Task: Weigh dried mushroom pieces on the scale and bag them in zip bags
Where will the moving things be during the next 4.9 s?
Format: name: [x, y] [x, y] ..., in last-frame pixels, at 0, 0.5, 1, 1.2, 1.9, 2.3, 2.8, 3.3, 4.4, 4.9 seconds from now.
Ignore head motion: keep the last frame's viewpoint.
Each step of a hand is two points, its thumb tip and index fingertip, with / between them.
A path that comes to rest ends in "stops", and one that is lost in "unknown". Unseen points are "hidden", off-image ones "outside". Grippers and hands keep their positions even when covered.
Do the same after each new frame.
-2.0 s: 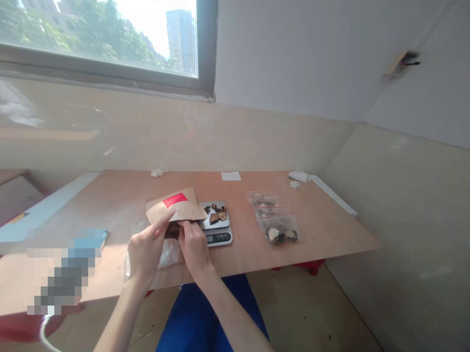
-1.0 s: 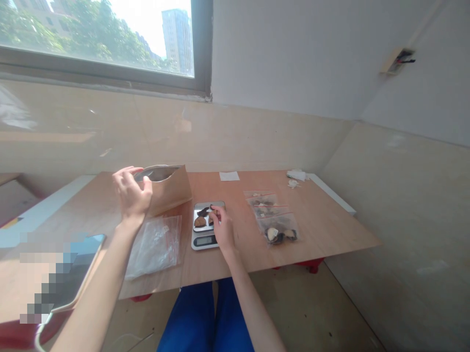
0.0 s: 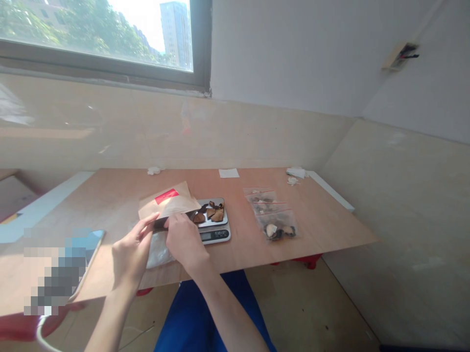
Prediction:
kraft paper pouch with red label: [169, 205] [170, 208] [170, 208] [170, 207] [156, 183] [156, 183] [156, 183] [156, 183] [166, 208] [166, 208]
left hand: [152, 224]/[156, 215] [158, 232]/[161, 223] [156, 230]/[159, 220] [155, 225]/[157, 216] [127, 169]/[111, 164] [157, 221]/[153, 221] [172, 236]/[170, 240] [160, 209]/[154, 211] [158, 225]/[163, 216] [159, 218]/[163, 210]

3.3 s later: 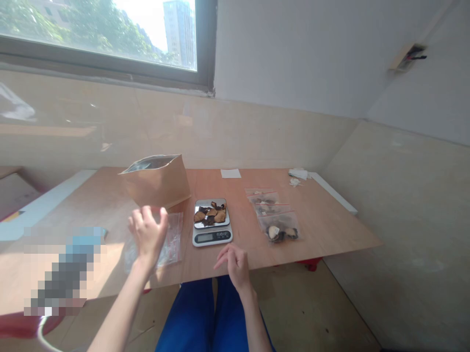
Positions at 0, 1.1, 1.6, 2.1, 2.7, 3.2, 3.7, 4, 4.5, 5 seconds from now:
kraft paper pouch with red label: [159, 182] [170, 208] [170, 209] [169, 206] [159, 179] stops
small dark dried mushroom piece: [209, 222] [209, 222] [209, 222] [209, 222] [209, 222] [208, 221] [184, 220] [180, 244] [218, 252] [243, 212]
left hand: [163, 208]/[157, 210] [161, 225]/[166, 216] [162, 218]/[166, 210] [162, 212]/[161, 205] [178, 193]/[179, 188] [208, 223]/[208, 218] [186, 225]/[185, 223] [183, 253]/[181, 247] [213, 269]/[213, 254] [177, 260]/[180, 255]
right hand: [231, 247]/[213, 267] [157, 224]/[161, 217] [158, 220]/[163, 210] [162, 215]/[159, 211] [230, 228]/[228, 226] [240, 229]/[239, 229] [218, 224]/[215, 222] [214, 227]/[211, 219] [216, 255]/[216, 247] [248, 231]/[249, 222]

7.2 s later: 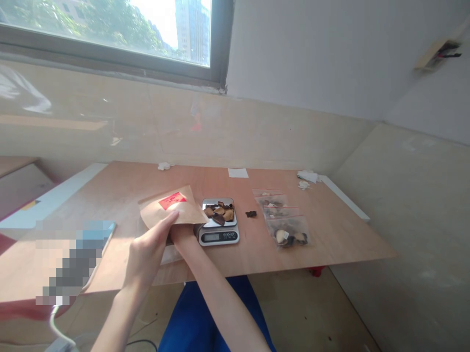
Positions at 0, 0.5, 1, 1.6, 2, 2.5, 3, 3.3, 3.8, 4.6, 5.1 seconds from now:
kraft paper pouch with red label: [173, 208] [172, 207] [160, 178] stops
clear zip bag: [168, 252] [168, 252] [168, 252] [168, 252] [168, 252] [168, 252] [168, 252] [168, 252] [168, 252] [169, 229] [178, 239]
pointed dark dried mushroom piece: hidden hidden [216, 221] [219, 222] [219, 222] [218, 222] [250, 231] stops
left hand: [168, 231]/[176, 216] [168, 212]/[168, 204] [138, 161]/[137, 157] [184, 240]/[182, 240] [187, 241]/[184, 244] [187, 242]/[183, 245] [187, 241]/[183, 244] [186, 241]/[183, 244] [186, 241]/[184, 245] [190, 244]/[187, 254] [188, 255]/[190, 255]

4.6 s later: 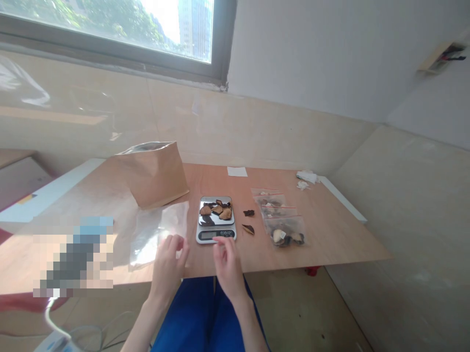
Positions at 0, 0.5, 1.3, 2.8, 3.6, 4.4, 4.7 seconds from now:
clear zip bag: [166, 226] [177, 234] [185, 237] [184, 231] [177, 235] [184, 233] [183, 233]
bunch of brown dried mushroom pieces: [216, 211] [216, 211] [216, 211] [216, 211] [220, 209] [202, 222] [185, 237]
left hand: [187, 241]/[184, 251] [185, 252]/[187, 252] [194, 246]/[193, 253] [179, 210]/[182, 216] [169, 219]/[174, 212] stops
right hand: [219, 244]/[214, 240] [191, 247]/[184, 249] [192, 249]/[189, 256] [255, 188]/[258, 175] [200, 210]/[200, 204] [190, 210]/[180, 208] [209, 209]/[212, 197]

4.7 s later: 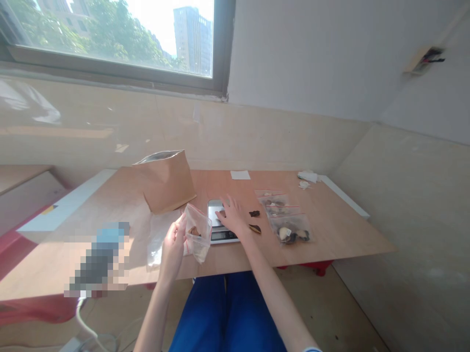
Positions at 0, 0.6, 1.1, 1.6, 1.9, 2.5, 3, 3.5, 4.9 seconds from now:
clear zip bag: [197, 233] [202, 236] [204, 237] [203, 235] [199, 227] [219, 242] [221, 250] [220, 248] [222, 253]
bunch of brown dried mushroom pieces: [198, 238] [201, 242] [206, 240] [207, 241] [205, 232] [222, 245] [223, 253] [220, 250] [225, 254]
left hand: [185, 219]/[186, 213] [190, 222]/[193, 216] [193, 221]/[197, 220] [188, 221]/[189, 225] [182, 225]/[189, 223] [195, 232]/[197, 228] [194, 229]/[195, 231] [192, 231]/[197, 236] [195, 238]/[197, 247]
right hand: [217, 211]/[219, 199] [218, 204]/[219, 208] [197, 195]/[200, 206] [199, 206]/[191, 208] [199, 238]/[218, 205] [236, 231]/[237, 234] [249, 225]/[238, 226] [248, 226]/[244, 230] [247, 232]/[241, 234]

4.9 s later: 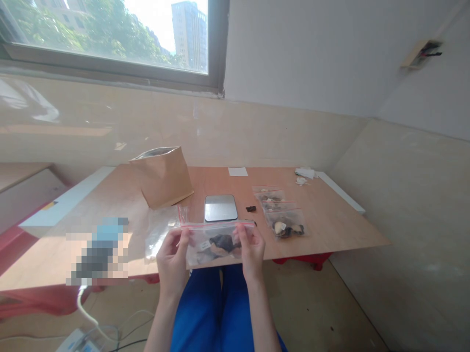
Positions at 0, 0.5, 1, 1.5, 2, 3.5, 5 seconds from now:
clear zip bag: [215, 244] [216, 242] [213, 247] [215, 246] [215, 249] [212, 249] [200, 251]
bunch of brown dried mushroom pieces: [218, 245] [217, 245] [216, 249] [218, 247] [216, 252] [212, 255] [202, 257]
left hand: [188, 230]/[191, 239] [192, 230]/[194, 232] [195, 232]/[193, 231] [196, 235]/[200, 232] [202, 239]/[202, 239] [207, 240]/[209, 242] [169, 231]/[186, 246]
right hand: [240, 225]/[234, 228] [241, 225]/[234, 231] [232, 230]/[229, 233] [233, 229]/[227, 229] [229, 237]/[226, 240] [215, 241]/[213, 243] [230, 228]/[218, 233]

